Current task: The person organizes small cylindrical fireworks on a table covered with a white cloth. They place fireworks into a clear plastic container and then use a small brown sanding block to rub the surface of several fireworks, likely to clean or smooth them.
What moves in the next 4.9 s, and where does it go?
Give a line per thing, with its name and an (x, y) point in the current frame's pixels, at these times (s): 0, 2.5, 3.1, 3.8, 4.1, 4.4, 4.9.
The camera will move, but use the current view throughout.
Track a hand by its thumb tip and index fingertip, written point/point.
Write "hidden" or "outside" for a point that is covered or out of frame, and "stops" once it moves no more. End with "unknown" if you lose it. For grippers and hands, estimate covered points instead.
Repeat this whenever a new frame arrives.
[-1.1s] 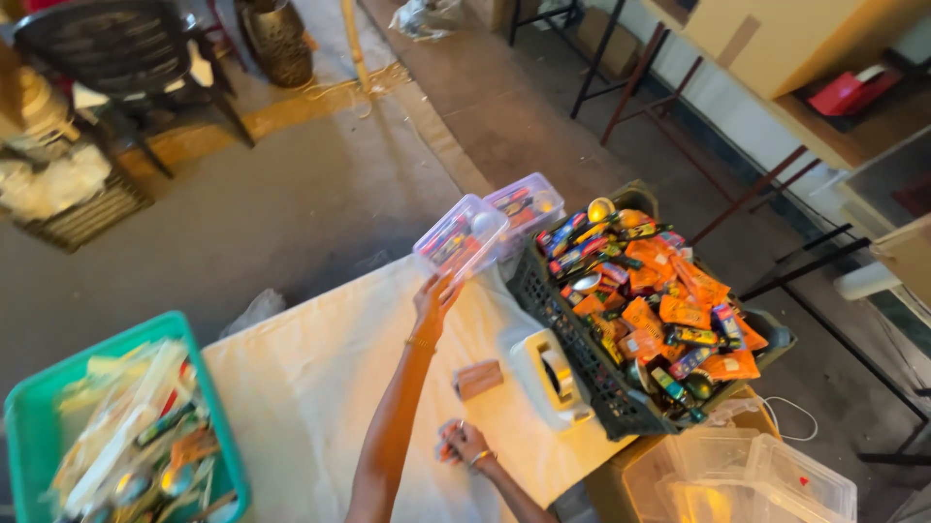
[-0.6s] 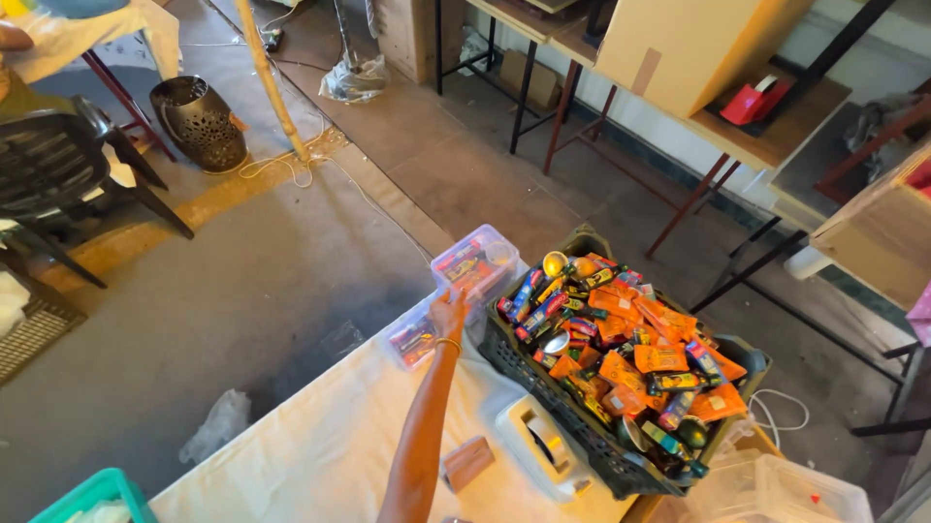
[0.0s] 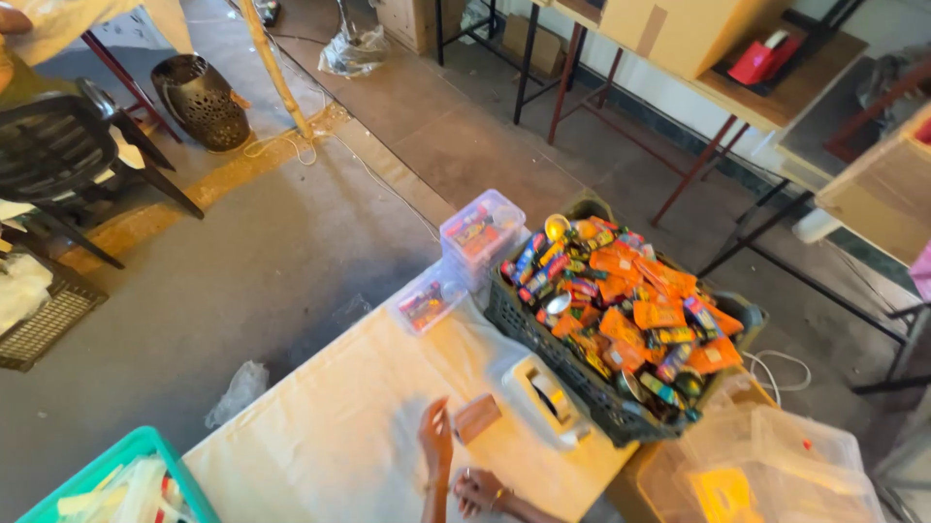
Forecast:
round gold and silver firework: hidden hidden (429, 447) (393, 484) (381, 498) (394, 492) (402, 496)
blue and pink cylindrical firework: hidden hidden hidden hidden (539, 301) (479, 420) (441, 430)
right hand: (457, 486)/(456, 491) (496, 371)/(500, 372) (450, 427)/(447, 419) (529, 312)/(543, 304) (531, 310)/(540, 299) (479, 389)/(480, 384) (438, 414)/(441, 401)

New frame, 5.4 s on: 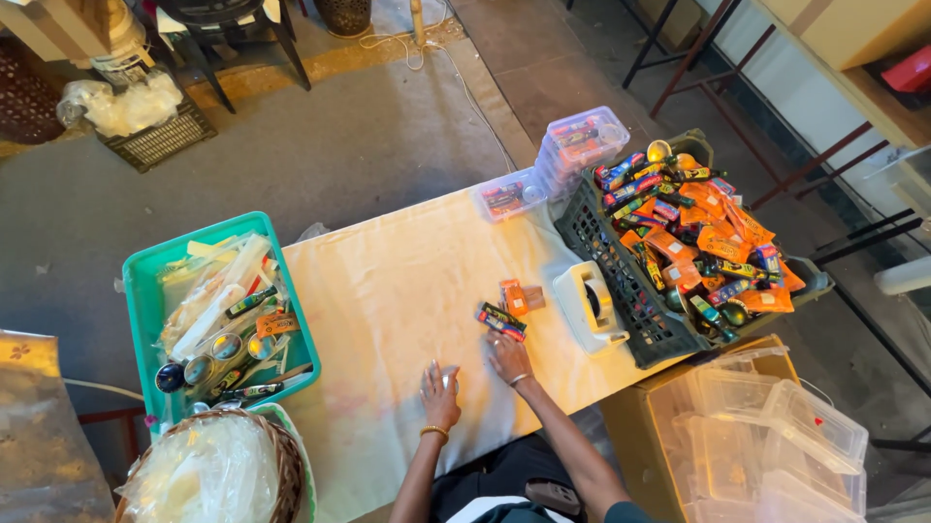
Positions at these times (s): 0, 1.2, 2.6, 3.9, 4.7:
brown sanding block: (532, 298) (562, 299) (451, 353) (451, 369) (453, 362)
round gold and silver firework: (445, 381) (437, 385) (417, 347) (400, 385) (411, 375)
left hand: (451, 402)/(458, 366) (439, 408)/(442, 375) (439, 349)/(434, 339) (404, 377)/(396, 371) (425, 376)/(398, 363)
right hand: (487, 358)/(486, 338) (546, 295)/(559, 294) (459, 348)/(465, 335) (459, 363)/(462, 347) (457, 355)/(468, 342)

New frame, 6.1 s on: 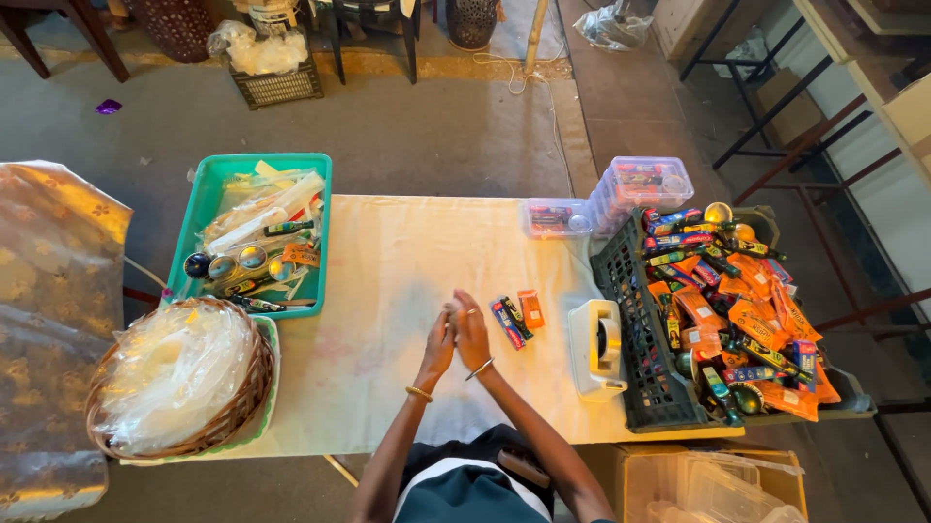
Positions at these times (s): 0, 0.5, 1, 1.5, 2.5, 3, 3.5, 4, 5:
left hand: (457, 318)/(456, 309) (451, 321)/(456, 326) (449, 318)/(456, 316) (443, 317)/(450, 310) (439, 312)/(451, 307) (433, 315)/(446, 305) (430, 313)/(436, 306) (439, 318)/(435, 306) (436, 329)/(430, 315)
right hand: (463, 308)/(451, 295) (450, 317)/(443, 306) (445, 316)/(443, 299) (443, 317)/(444, 297) (447, 319)/(442, 306) (455, 316)/(449, 305) (448, 321)/(446, 307) (454, 317)/(456, 308) (436, 328)/(437, 302)

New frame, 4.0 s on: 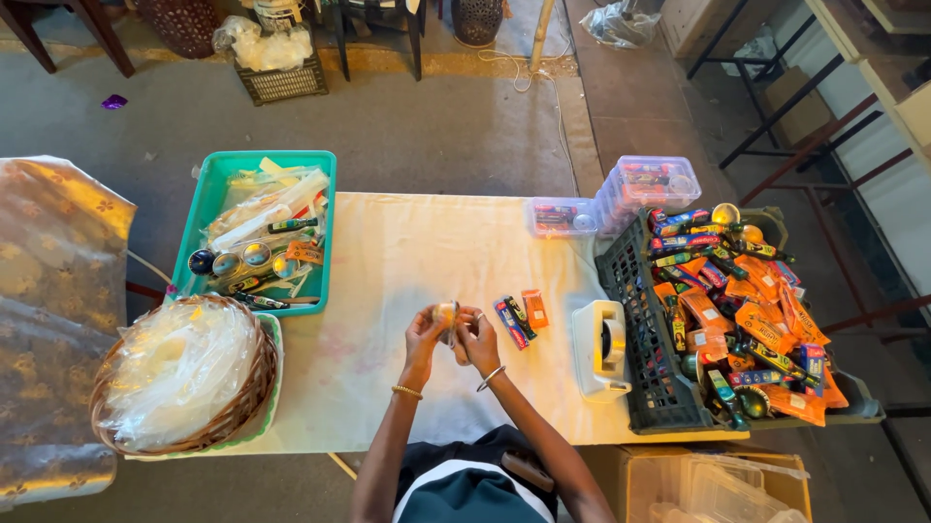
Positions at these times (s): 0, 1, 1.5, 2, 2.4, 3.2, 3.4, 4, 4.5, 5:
brown sanding block: (458, 340) (465, 330) (469, 325) (475, 327) (474, 325) (471, 321) (472, 323) (474, 328) (467, 338) (464, 351)
round gold and silver firework: (445, 315) hidden hidden hidden hidden (460, 329) (460, 329) (461, 327) (457, 331) hidden
left hand: (442, 317)/(439, 305) (439, 328)/(434, 315) (461, 334)/(467, 315) (463, 336)/(469, 319) (466, 345)/(465, 325) (462, 341)/(466, 313) (457, 333)/(453, 312) (469, 341)/(460, 314) (465, 335)/(466, 326) (456, 338)/(464, 334)
right hand: (458, 316)/(460, 307) (440, 327)/(441, 301) (480, 307)/(469, 299) (484, 306)/(471, 300) (461, 319)/(459, 303) (481, 308)/(451, 309) (454, 322)/(458, 299) (482, 304)/(453, 313) (469, 316)/(453, 316) (466, 322)/(455, 332)

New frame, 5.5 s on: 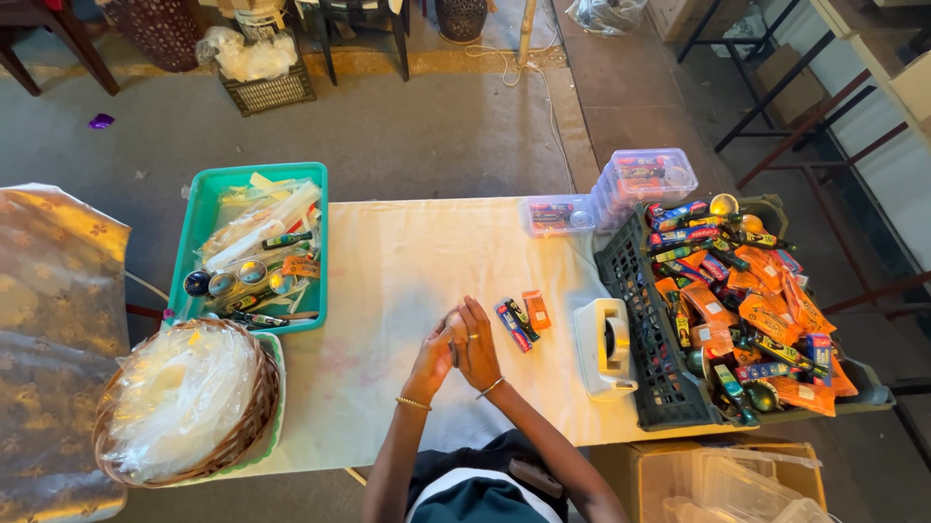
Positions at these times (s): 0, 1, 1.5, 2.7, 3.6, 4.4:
brown sanding block: hidden hidden hidden (489, 346) (455, 316) (456, 312)
round gold and silver firework: hidden hidden hidden (476, 333) hidden (450, 328)
left hand: (451, 326)/(454, 308) (454, 326)/(464, 318) (457, 328)/(464, 322) (465, 326)/(470, 329) (450, 328)/(460, 327) (436, 320)/(455, 317)
right hand: (454, 333)/(461, 303) (452, 333)/(450, 313) (462, 337)/(455, 317) (488, 310)/(491, 316) (468, 332)/(467, 314) (460, 322)/(457, 304)

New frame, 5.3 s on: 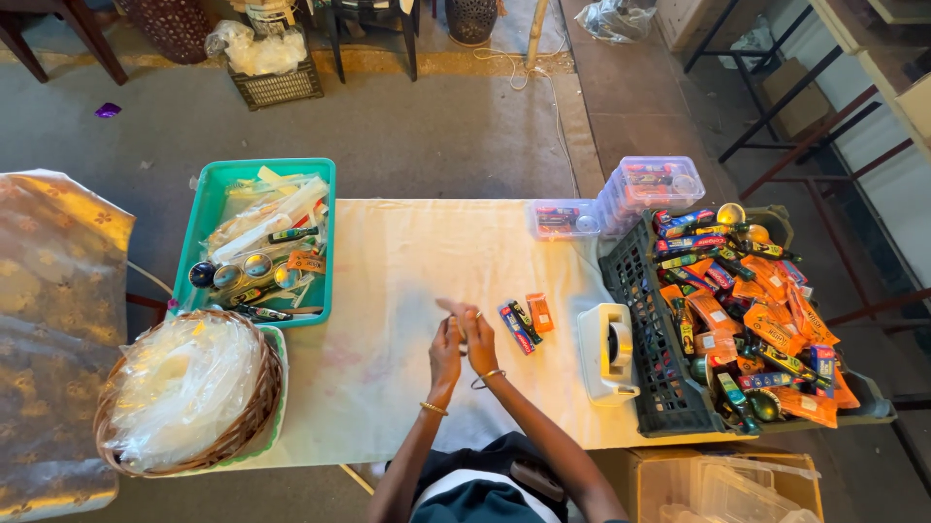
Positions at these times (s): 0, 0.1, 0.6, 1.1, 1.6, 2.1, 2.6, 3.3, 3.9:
brown sanding block: (454, 309) (462, 298) (463, 296) (452, 306) (463, 326) (463, 332) stops
round gold and silver firework: (467, 318) (469, 317) (463, 316) (458, 316) (453, 316) (449, 313) (447, 316) (455, 303) (457, 306)
left hand: (455, 322)/(463, 330) (465, 320)/(462, 309) (467, 315)/(466, 310) (448, 308)/(450, 305) (443, 307)/(455, 310) (434, 303)/(454, 304) (443, 307)/(454, 297) stops
right hand: (465, 314)/(449, 307) (478, 302)/(456, 296) (466, 305)/(473, 283) (462, 314)/(463, 294) (467, 309)/(465, 297) (468, 309)/(463, 294) (457, 318)/(452, 306) (470, 309)/(469, 298) (474, 306)/(474, 295)

